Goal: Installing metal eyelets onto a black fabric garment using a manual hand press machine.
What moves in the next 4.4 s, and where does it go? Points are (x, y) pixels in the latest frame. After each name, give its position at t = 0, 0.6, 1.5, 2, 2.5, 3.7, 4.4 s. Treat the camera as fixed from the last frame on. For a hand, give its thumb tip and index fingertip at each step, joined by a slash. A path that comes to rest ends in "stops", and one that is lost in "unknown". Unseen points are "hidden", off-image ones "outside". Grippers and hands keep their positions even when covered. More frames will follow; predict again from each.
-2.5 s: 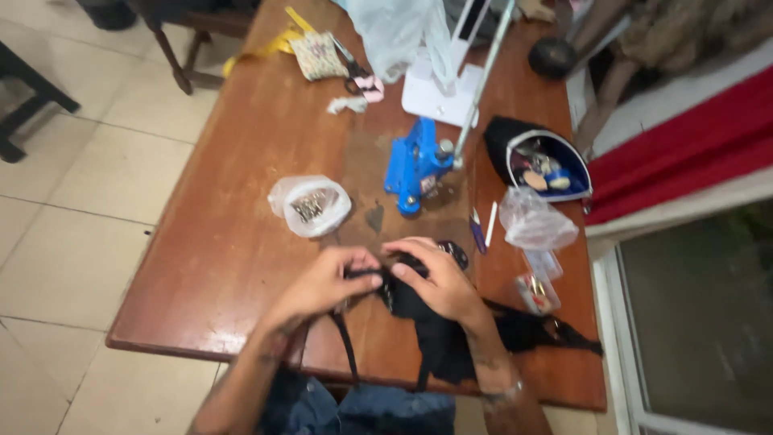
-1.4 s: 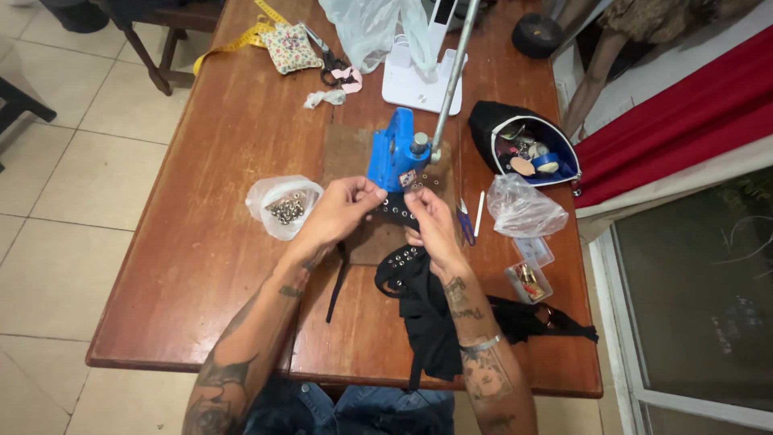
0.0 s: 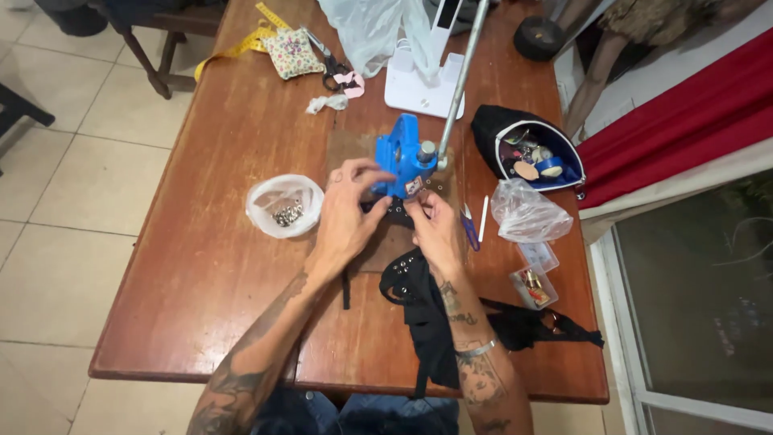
right hand: (406, 198)/(408, 204) (455, 182)/(465, 178) (457, 186)/(457, 186) (462, 186)/(457, 185) (457, 190)/(456, 194) (405, 208)/(398, 198) (404, 204)/(411, 205)

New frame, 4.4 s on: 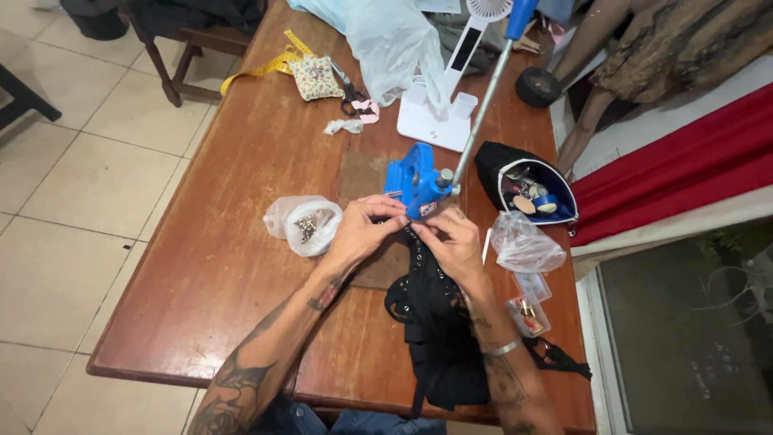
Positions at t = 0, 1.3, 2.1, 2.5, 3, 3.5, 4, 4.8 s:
black fabric garment with eyelets: (440, 319) (441, 322) (426, 311) (443, 326) (440, 329) (440, 330) (448, 362) (465, 340)
metal hand press lever with blue grip: (488, 97) (494, 95) (444, 293) (465, 214) (491, 113) stops
left hand: (407, 219)/(410, 213) (408, 228)/(409, 220) (405, 231)/(406, 220) (404, 231)/(409, 217) (397, 216)/(384, 220) (387, 223)/(378, 217) (384, 320)/(384, 301) (375, 323)/(370, 319)
right hand: (415, 225)/(422, 226) outside outside/(418, 407) unknown

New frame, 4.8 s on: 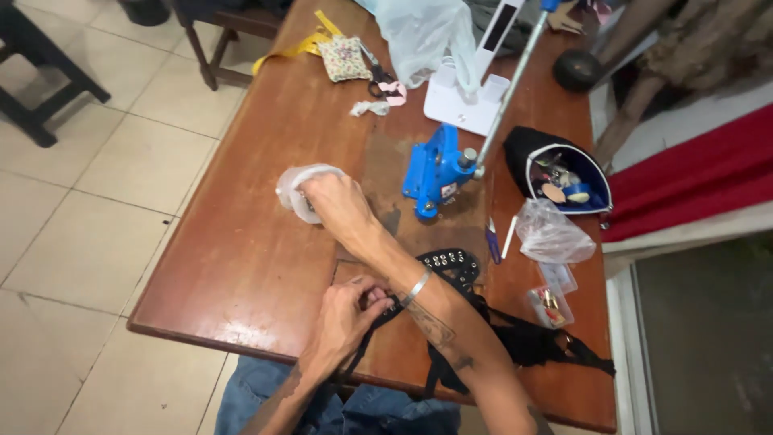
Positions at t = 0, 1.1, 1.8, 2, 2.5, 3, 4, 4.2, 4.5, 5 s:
black fabric garment with eyelets: (481, 324) (451, 328) (461, 335) (462, 334) (453, 329) (451, 315) (449, 316) (446, 314) (443, 314) (455, 308)
left hand: (391, 301)/(387, 297) (392, 297)/(391, 286) (411, 269)/(413, 251) (410, 246)/(407, 244) (418, 232)/(417, 235) (418, 199)/(414, 203) (417, 197)/(410, 205) (414, 199)/(406, 198) (417, 204)/(429, 201) (429, 210)/(425, 202)
right hand: (324, 212)/(310, 201) (428, 208)/(453, 201) (429, 267)/(420, 265) (434, 254)/(427, 261) (437, 233)/(430, 237) (441, 202)/(437, 205) (437, 200)/(437, 206) (440, 203)/(444, 209) (440, 206)/(447, 212) (462, 209)/(467, 200)

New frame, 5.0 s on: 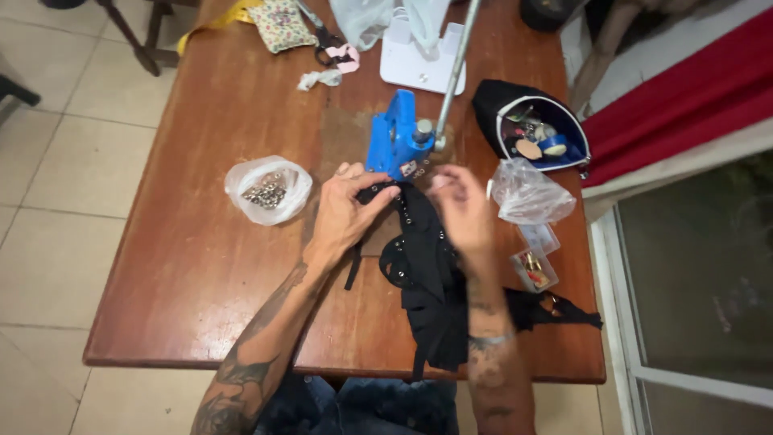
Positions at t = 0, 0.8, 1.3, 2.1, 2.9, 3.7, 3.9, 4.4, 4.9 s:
metal hand press lever with blue grip: (460, 56) (460, 56) (460, 56) (460, 56) (460, 56) (460, 56) (460, 56) (460, 56) (455, 41)
right hand: (433, 182)/(438, 171) (451, 161)/(457, 157) (449, 162)/(455, 160) (403, 182)/(403, 183) (395, 186)/(409, 183) (394, 190)/(409, 189) (394, 191)/(405, 187) (417, 198)/(427, 177) outside

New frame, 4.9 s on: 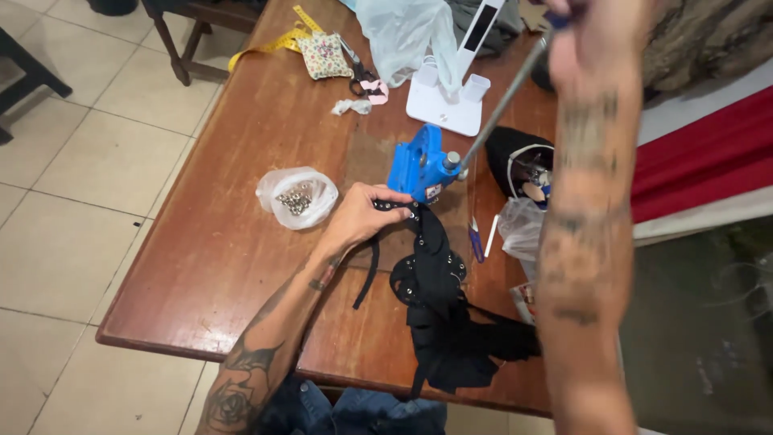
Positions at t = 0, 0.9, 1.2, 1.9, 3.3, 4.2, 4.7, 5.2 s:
black fabric garment with eyelets: (442, 309) (442, 307) (441, 313) (443, 312) (462, 301) (438, 308) (459, 329) (462, 331)
metal hand press lever with blue grip: (515, 87) (521, 186) (509, 136) (499, 93) stops
left hand: (410, 212)/(413, 200) (411, 213)/(413, 200) (410, 219)/(413, 198) (406, 194)/(399, 193) (377, 293)/(371, 287) (377, 299)/(376, 292) (386, 286)/(386, 278) (405, 251)/(404, 248)
right hand: outside (614, 222)/(537, 262) unknown

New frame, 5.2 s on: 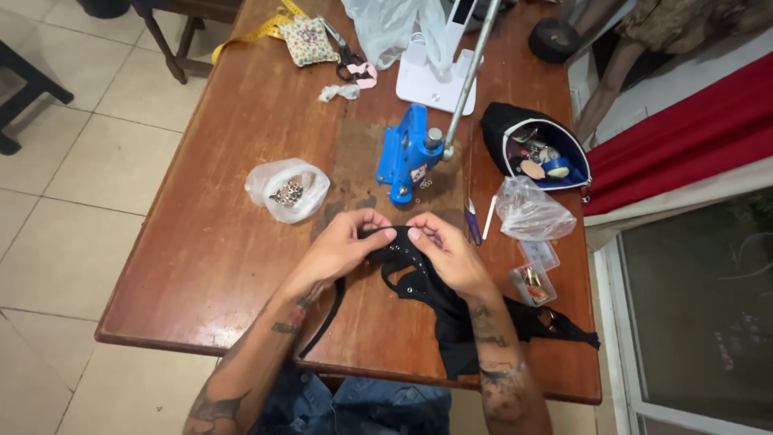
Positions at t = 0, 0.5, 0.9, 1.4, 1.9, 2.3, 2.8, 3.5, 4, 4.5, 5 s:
black fabric garment with eyelets: (454, 314) (441, 298) (436, 291) (434, 292) (430, 292) (431, 290) (449, 282) (451, 283) (451, 284) (453, 286) (444, 284)
left hand: (392, 235)/(392, 232) (397, 191)/(394, 191) (396, 182)/(389, 186) (394, 183)/(387, 185) (394, 187)/(404, 183) (399, 196)/(403, 183) stops
right hand: (413, 232)/(404, 230) (419, 193)/(413, 198) (416, 185)/(413, 191) (416, 188)/(417, 194) (414, 192)/(417, 196) (412, 192)/(414, 195) (452, 184)/(468, 175) (453, 176)/(464, 172) (461, 180)/(463, 174) (461, 175)/(461, 173) (410, 187)/(412, 189)

